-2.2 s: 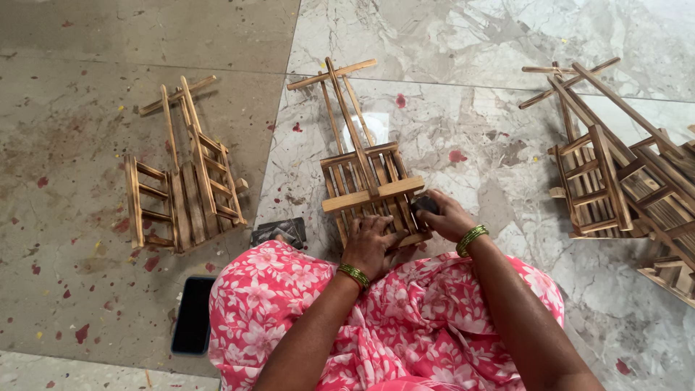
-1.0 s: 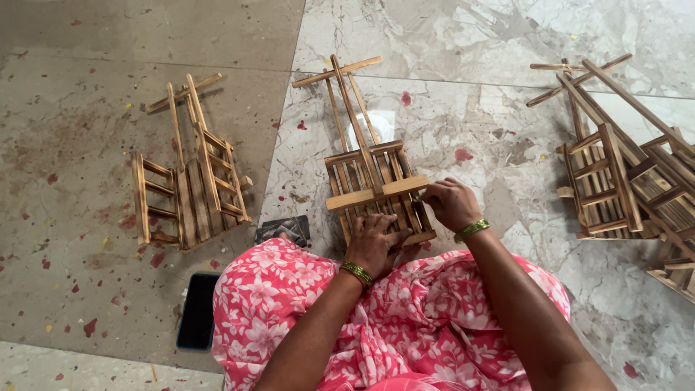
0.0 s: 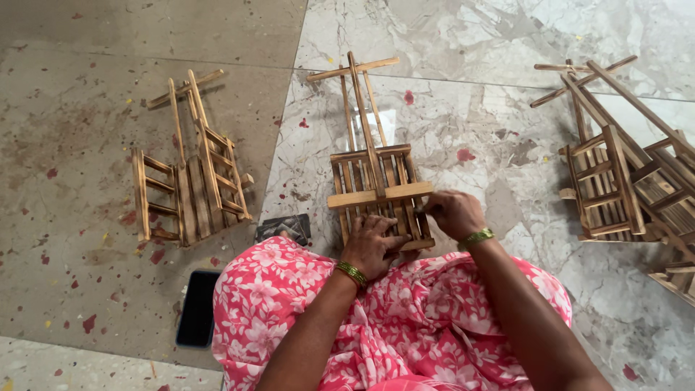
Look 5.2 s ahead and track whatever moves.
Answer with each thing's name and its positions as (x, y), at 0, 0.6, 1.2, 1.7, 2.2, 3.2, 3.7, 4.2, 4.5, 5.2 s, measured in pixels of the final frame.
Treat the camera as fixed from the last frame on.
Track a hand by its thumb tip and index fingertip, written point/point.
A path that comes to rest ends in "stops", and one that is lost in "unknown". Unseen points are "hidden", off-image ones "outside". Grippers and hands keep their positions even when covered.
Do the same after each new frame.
dark folded sandpaper piece: (422, 211) (425, 233) (425, 222) (426, 221) (423, 216) (441, 222) (435, 224) (430, 216) (432, 225) (433, 217)
right hand: (427, 202)/(427, 208) (432, 226)/(430, 227) (430, 215)/(428, 222) (432, 217)/(431, 220) (429, 210)/(429, 216) (441, 227)/(439, 221) (435, 220)/(434, 221) (433, 212)/(432, 215) stops

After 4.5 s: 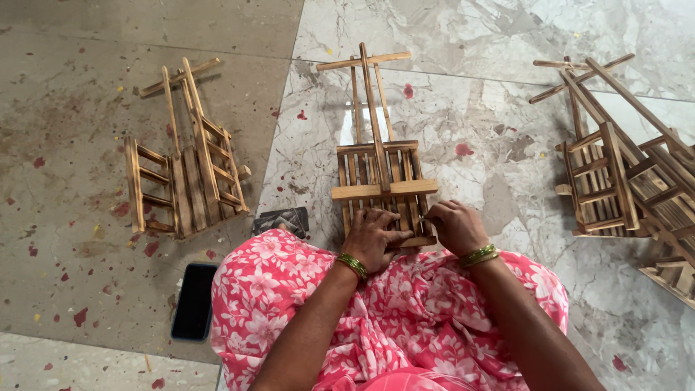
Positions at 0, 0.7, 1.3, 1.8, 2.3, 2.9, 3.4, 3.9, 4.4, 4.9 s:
wooden toy cart frame: (383, 178) (384, 177) (383, 178) (383, 178) (385, 179) (383, 178) (384, 179) (382, 178) (369, 165) (390, 144)
dark folded sandpaper piece: (428, 219) (429, 212) (425, 208) (422, 207) (429, 219) (426, 205) (428, 211) (472, 185) stops
left hand: (393, 257)/(408, 236) (392, 254)/(406, 237) (394, 254)/(408, 236) (397, 252)/(410, 235) (391, 255)/(407, 237) (393, 252)/(408, 236) (390, 255)/(405, 237) (387, 223)/(390, 206) (355, 186)/(350, 173) (401, 182)/(400, 151)
right hand: (429, 213)/(428, 215) (429, 208)/(430, 213) (428, 207)/(427, 209) (431, 207)/(430, 206) (431, 213)/(429, 214) (431, 209)/(428, 206) (431, 210)/(428, 213) (467, 182)/(472, 178) (477, 177)/(484, 174) (470, 179)/(473, 174)

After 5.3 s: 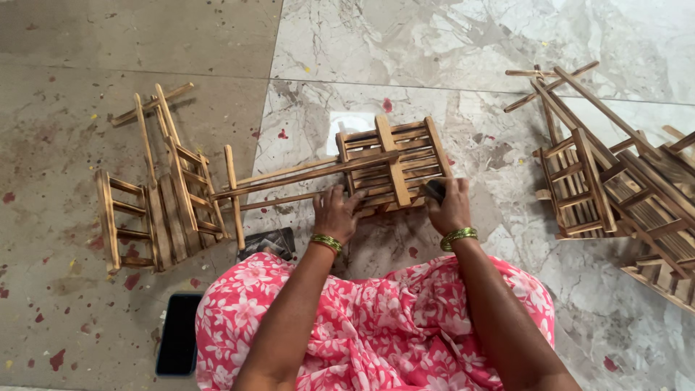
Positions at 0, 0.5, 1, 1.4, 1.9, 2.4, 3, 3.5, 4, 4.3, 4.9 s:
wooden toy cart frame: (380, 160) (393, 164) (392, 166) (391, 166) (388, 166) (388, 166) (387, 166) (393, 178) stops
dark folded sandpaper piece: (435, 190) (452, 188) (450, 189) (430, 196) (454, 186) (431, 200) (450, 187) (436, 194) (449, 194) (454, 192) (448, 197)
left hand: (358, 215)/(363, 187) (374, 224)/(379, 200) (371, 223)/(377, 202) (370, 223)/(375, 202) (368, 225)/(372, 204) (369, 225)/(373, 205) (365, 230)/(372, 206) (368, 244)/(375, 218) stops
right hand: (432, 195)/(443, 178) (447, 190)/(454, 185) (445, 192)/(452, 189) (437, 195)/(441, 190) (445, 193)/(453, 190) (438, 198)/(442, 193) (446, 192)/(455, 188) (436, 197)/(440, 191) (441, 195)/(445, 196) (446, 196)/(450, 197) (442, 201)/(445, 199)

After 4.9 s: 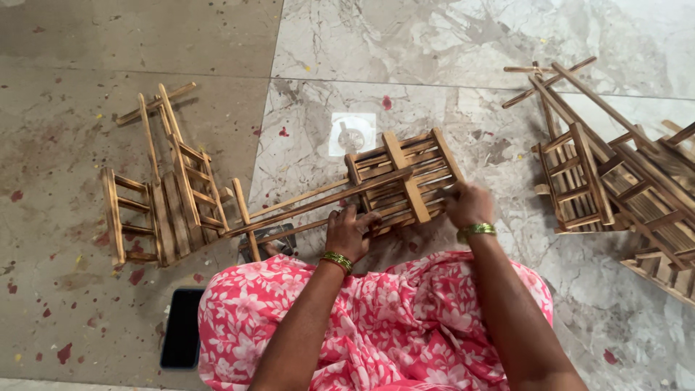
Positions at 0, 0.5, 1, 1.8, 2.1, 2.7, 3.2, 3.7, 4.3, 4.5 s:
wooden toy cart frame: (395, 176) (395, 177) (397, 176) (396, 177) (398, 174) (405, 171) stops
dark folded sandpaper piece: (448, 193) (433, 201) (453, 191) (434, 204) (453, 187) (407, 219) hidden hidden hidden hidden
left hand: (368, 239)/(377, 214) (369, 240)/(379, 216) (369, 239)/(378, 215) (368, 241)/(378, 215) (369, 235)/(369, 202) (381, 229)/(369, 195) (378, 230)/(372, 193) (380, 230)/(372, 194) (386, 226)/(374, 194) (386, 227)/(375, 195)
right hand: (442, 198)/(445, 195) (441, 198)/(441, 196) (447, 197)/(449, 195) (436, 204)/(439, 199) (448, 187)/(452, 184) (405, 222)/(409, 216) (408, 223)/(412, 218) (417, 220)/(422, 216) (403, 203)/(406, 200) (412, 200)/(415, 197)

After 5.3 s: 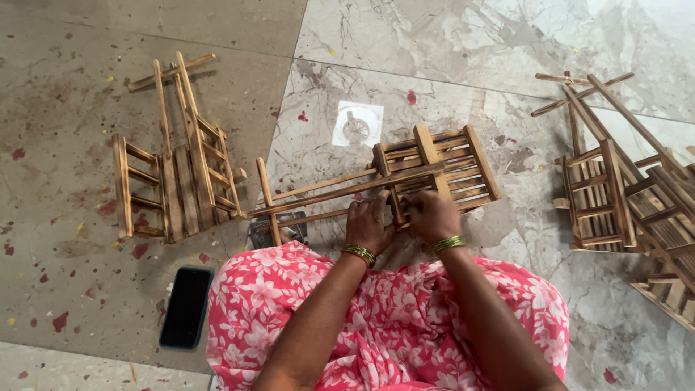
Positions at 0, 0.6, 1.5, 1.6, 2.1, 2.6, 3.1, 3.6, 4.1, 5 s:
left hand: (395, 224)/(387, 192) (393, 224)/(389, 193) (396, 223)/(390, 195) (394, 225)/(390, 195) (393, 225)/(390, 195) (396, 223)/(391, 195) (394, 224)/(391, 194) (395, 223)/(389, 195) (395, 223)/(387, 194) (387, 230)/(392, 207)
right hand: (417, 202)/(417, 200) (420, 204)/(423, 199) (419, 202)/(421, 198) (422, 199)/(428, 198) (421, 204)/(420, 198) (418, 201)/(417, 197) (424, 195)/(427, 196) (416, 192)/(419, 197) (412, 197)/(412, 198) (450, 213)/(442, 202)

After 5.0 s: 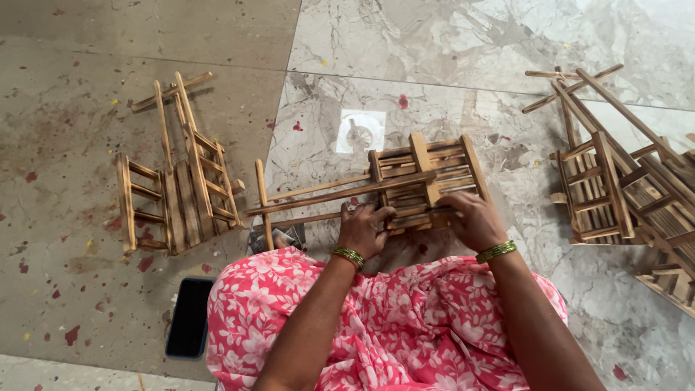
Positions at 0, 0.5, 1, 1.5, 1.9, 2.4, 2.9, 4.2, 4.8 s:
wooden toy cart frame: (416, 179) (418, 182) (418, 181) (418, 181) (418, 181) (420, 182) (416, 180) (380, 176) (378, 198)
dark folded sandpaper piece: (441, 212) (440, 220) (439, 224) (440, 221) (432, 194) (437, 190) (468, 199) (467, 195) (415, 196)
left hand: (388, 234)/(392, 211) (393, 235)/(393, 215) (392, 236)/(394, 215) (393, 235)/(394, 214) (392, 234)/(394, 213) (393, 235)/(395, 214) (397, 234)/(392, 213) (350, 187)/(369, 162) (417, 264)/(419, 260)
right hand: (448, 213)/(440, 203) (442, 219)/(433, 214) (441, 224)/(435, 221) (437, 213)/(431, 214) (438, 195)/(432, 189) (448, 194)/(440, 186) (477, 198)/(469, 176) (456, 200)/(463, 196) (405, 205)/(407, 200)

